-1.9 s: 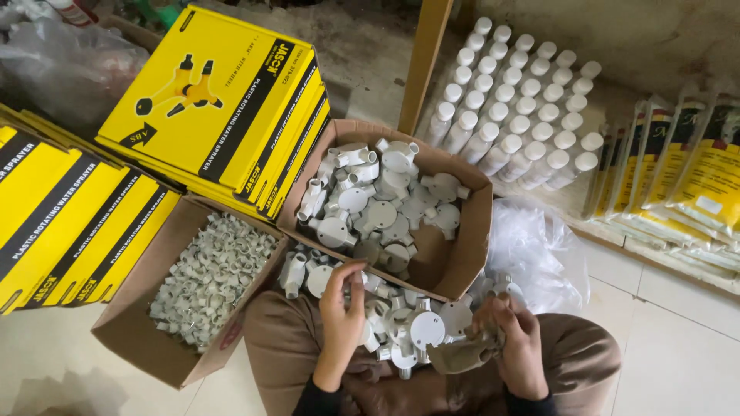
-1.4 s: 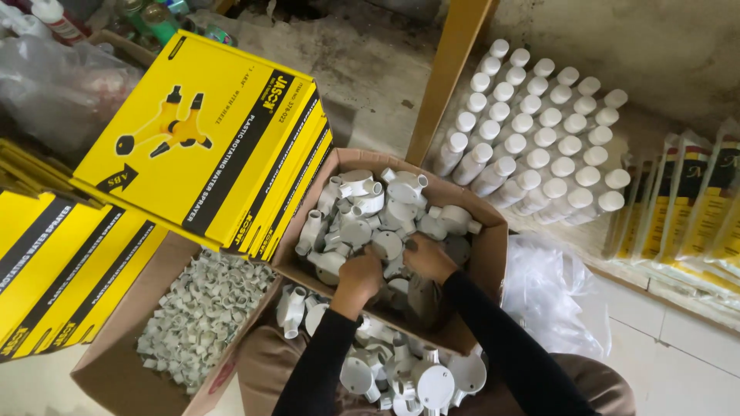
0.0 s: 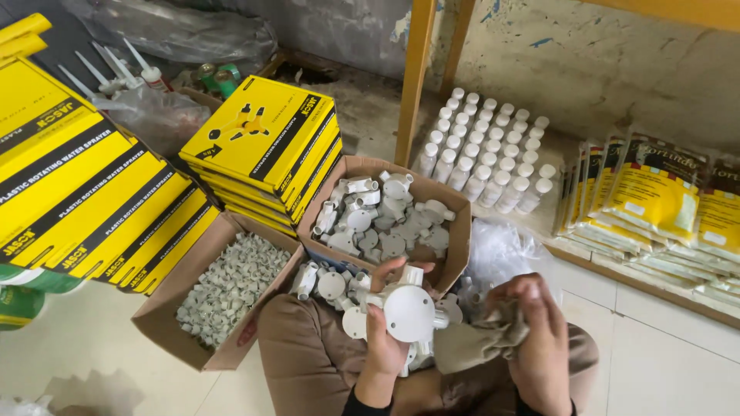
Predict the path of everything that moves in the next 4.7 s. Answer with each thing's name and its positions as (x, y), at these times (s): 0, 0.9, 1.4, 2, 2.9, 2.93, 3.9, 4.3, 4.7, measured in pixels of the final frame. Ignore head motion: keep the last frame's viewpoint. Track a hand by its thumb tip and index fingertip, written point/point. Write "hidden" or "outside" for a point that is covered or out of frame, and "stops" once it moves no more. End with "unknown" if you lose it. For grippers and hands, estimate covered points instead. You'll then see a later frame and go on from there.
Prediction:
beige wiping cloth: (476, 340) (442, 334) (428, 342) (413, 347) (437, 333) (433, 343) (426, 343) (407, 355) (427, 341)
white round three-way junction box: (408, 313) (406, 356) (401, 347) (399, 342) (417, 357) (414, 356) (399, 348) (401, 343) (408, 350)
left hand: (374, 305)/(403, 264) (359, 344)/(410, 297) (354, 326)/(404, 289) (350, 326)/(395, 292) (374, 343)/(429, 307) (372, 341)/(426, 306) (352, 331)/(401, 294) (353, 321)/(399, 286) (369, 330)/(418, 299)
right hand: (523, 285)/(503, 300) (427, 343)/(425, 339) (418, 358)/(413, 349) (412, 368)/(408, 359) (425, 351)/(424, 347) (416, 358)/(417, 352) (422, 357)/(415, 349) (403, 376)/(396, 371) (416, 357)/(410, 351)

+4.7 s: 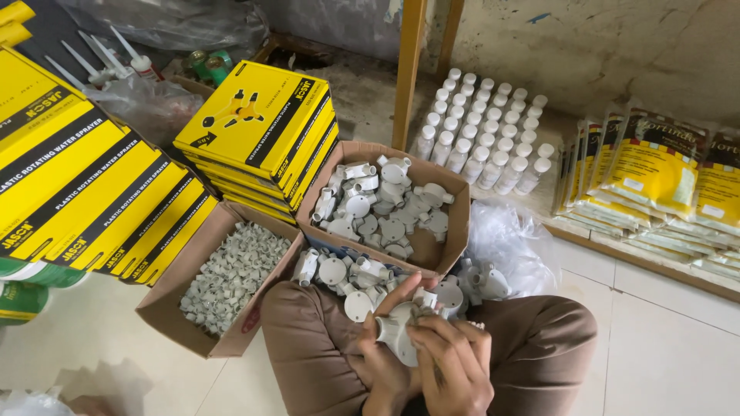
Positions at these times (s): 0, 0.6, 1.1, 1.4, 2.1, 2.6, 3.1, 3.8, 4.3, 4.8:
beige wiping cloth: (425, 321) (432, 329) (429, 316) (399, 345) (406, 342) (472, 330) (434, 295) (424, 307) (416, 332) (412, 330)
white round three-way junction box: (407, 332) (411, 337) (407, 335) (395, 328) (398, 318) (423, 310) (416, 296) stops
left hand: (368, 314)/(417, 282) (373, 322)/(424, 290) (367, 330)/(412, 287) (349, 318)/(391, 283) (348, 303)/(390, 263) (413, 322)/(414, 296) (411, 315)/(398, 276) (397, 301)/(401, 272) (399, 299)/(405, 277) (392, 301)/(397, 283)
right hand: (415, 337)/(409, 331) (415, 345)/(413, 337) (422, 338)/(417, 329) (396, 365)/(389, 363) (398, 370)/(391, 362) (471, 316)/(472, 306) (412, 327)/(410, 317) (421, 338)/(417, 329) (424, 346)/(420, 336) (424, 335)/(419, 327)

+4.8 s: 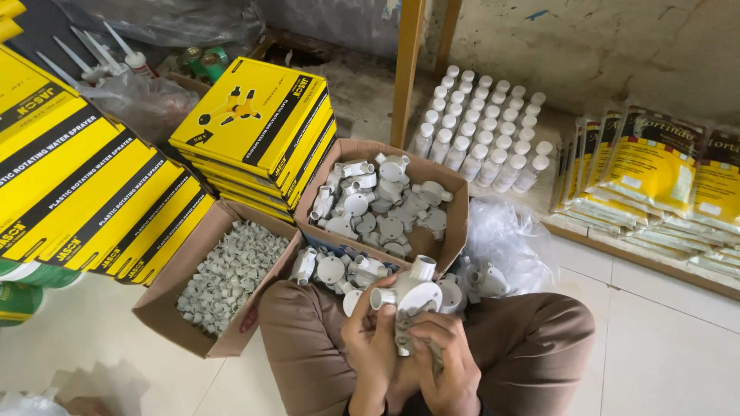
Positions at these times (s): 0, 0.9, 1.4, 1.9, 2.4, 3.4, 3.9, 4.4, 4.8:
beige wiping cloth: (412, 329) (455, 322) (473, 320) (448, 343) (436, 345) (433, 345) (466, 331) (467, 335) (434, 333)
white round three-way junction box: (415, 299) (425, 300) (431, 306) (423, 304) (418, 300) (426, 302) (426, 312) (431, 310) (415, 304)
left hand: (391, 300)/(395, 282) (412, 308)/(412, 288) (413, 308)/(414, 293) (398, 310)/(401, 292) (400, 309)/(401, 294) (401, 309)/(406, 295) (407, 315)/(407, 300) (414, 315)/(414, 300) (387, 308)/(391, 292)
right hand: (424, 334)/(418, 326) (435, 307)/(458, 303) (450, 314)/(482, 307) (431, 338)/(450, 321) (426, 321)/(425, 316) (420, 330)/(419, 326) (447, 303)/(447, 298) (448, 309)/(451, 304) (424, 325)/(425, 317)

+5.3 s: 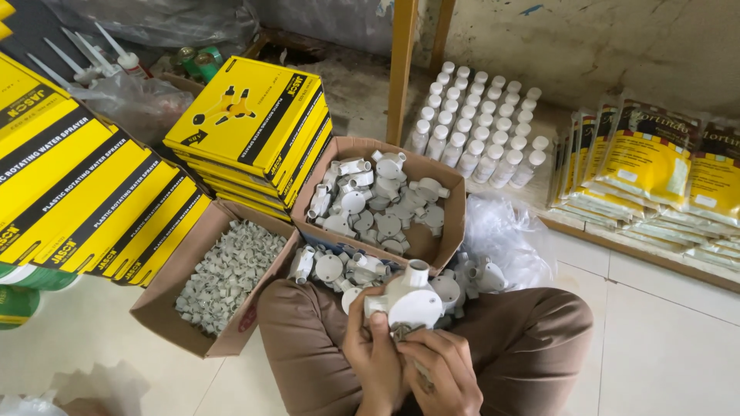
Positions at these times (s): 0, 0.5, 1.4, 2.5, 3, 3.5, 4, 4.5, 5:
beige wiping cloth: (412, 344) (442, 345) (443, 325) (409, 335) (445, 302) (437, 308) (470, 366) (460, 339) (442, 336)
white round three-way junction box: (412, 306) (395, 313) (406, 327) (403, 306) (419, 330) (418, 337) (433, 360) (425, 379) (419, 371)
left hand: (376, 311)/(387, 299) (358, 305)/(379, 294) (400, 303)/(405, 300) (381, 292)/(395, 288) (417, 307)/(419, 308) (426, 330)/(401, 305) (418, 339)/(414, 299) (421, 364)/(420, 299) (423, 372)/(402, 270)
right hand: (406, 339)/(403, 343) (425, 337)/(430, 330) (444, 322)/(430, 321) (415, 342)/(406, 338) (448, 308)/(435, 310) (438, 322)/(431, 315) (477, 371)/(495, 375) (451, 337)/(455, 318) (427, 344)/(425, 326)

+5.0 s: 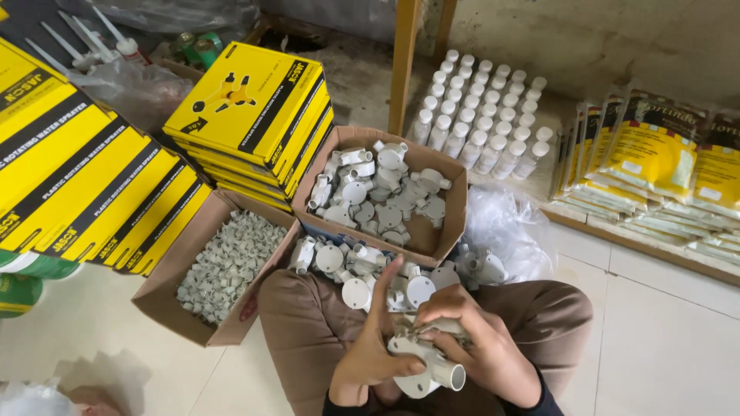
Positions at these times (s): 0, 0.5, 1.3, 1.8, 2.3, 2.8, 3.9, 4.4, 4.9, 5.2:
beige wiping cloth: (442, 330) (441, 331) (471, 334) (469, 322) (468, 327) (462, 342) (457, 340) (470, 315) (448, 335) (431, 334)
white round three-way junction box: (419, 365) (423, 369) (415, 324) (417, 319) (424, 319) (417, 322) (413, 328) (439, 328) (400, 304) (413, 310)
left hand: (422, 366)/(402, 265) (427, 360)/(409, 266) (409, 321)/(413, 292) (424, 323)/(432, 298) (431, 318)/(432, 298) (428, 317)/(432, 300) (438, 331)/(410, 311) (425, 341)/(438, 277) (374, 303)/(373, 265) (406, 307)/(401, 270)
right hand: (427, 339)/(425, 321) (432, 343)/(431, 323) (457, 337)/(469, 321) (445, 311)/(453, 301) (450, 316)/(454, 305) (439, 322)/(441, 312) (455, 316)/(448, 312) (466, 297)/(457, 294) (434, 326)/(433, 318) (420, 335)/(422, 330)

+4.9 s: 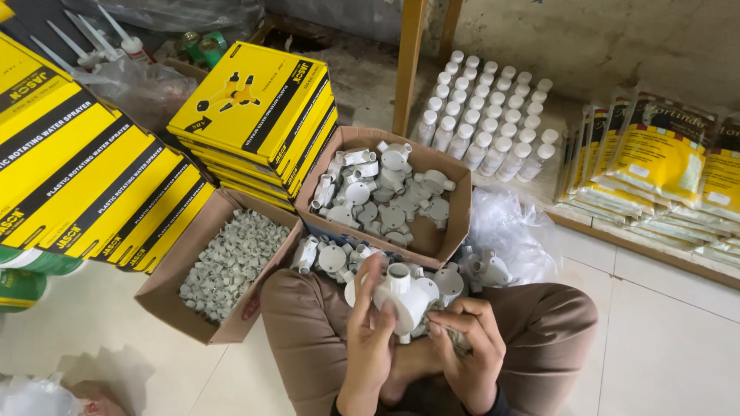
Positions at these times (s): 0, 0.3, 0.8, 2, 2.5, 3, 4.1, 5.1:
beige wiping cloth: (451, 333) (434, 332) (429, 330) (429, 315) (447, 303) (457, 308) (416, 337) (414, 375)
white round three-way junction box: (404, 302) (416, 308) (404, 307) (413, 307) (419, 306) (421, 313) (421, 309) (388, 305)
left hand: (377, 300)/(376, 261) (409, 305)/(405, 267) (370, 326)/(392, 277) (374, 315)/(392, 266) (375, 315)/(403, 269) (374, 324)/(407, 280) (385, 323)/(413, 277) (386, 302)/(365, 282)
right hand: (437, 324)/(437, 315) (424, 333)/(426, 328) (409, 311)/(417, 296) (416, 316)/(416, 305) (436, 303)/(435, 296) (443, 307)/(444, 299) (412, 330)/(411, 326) (395, 315)/(409, 335)

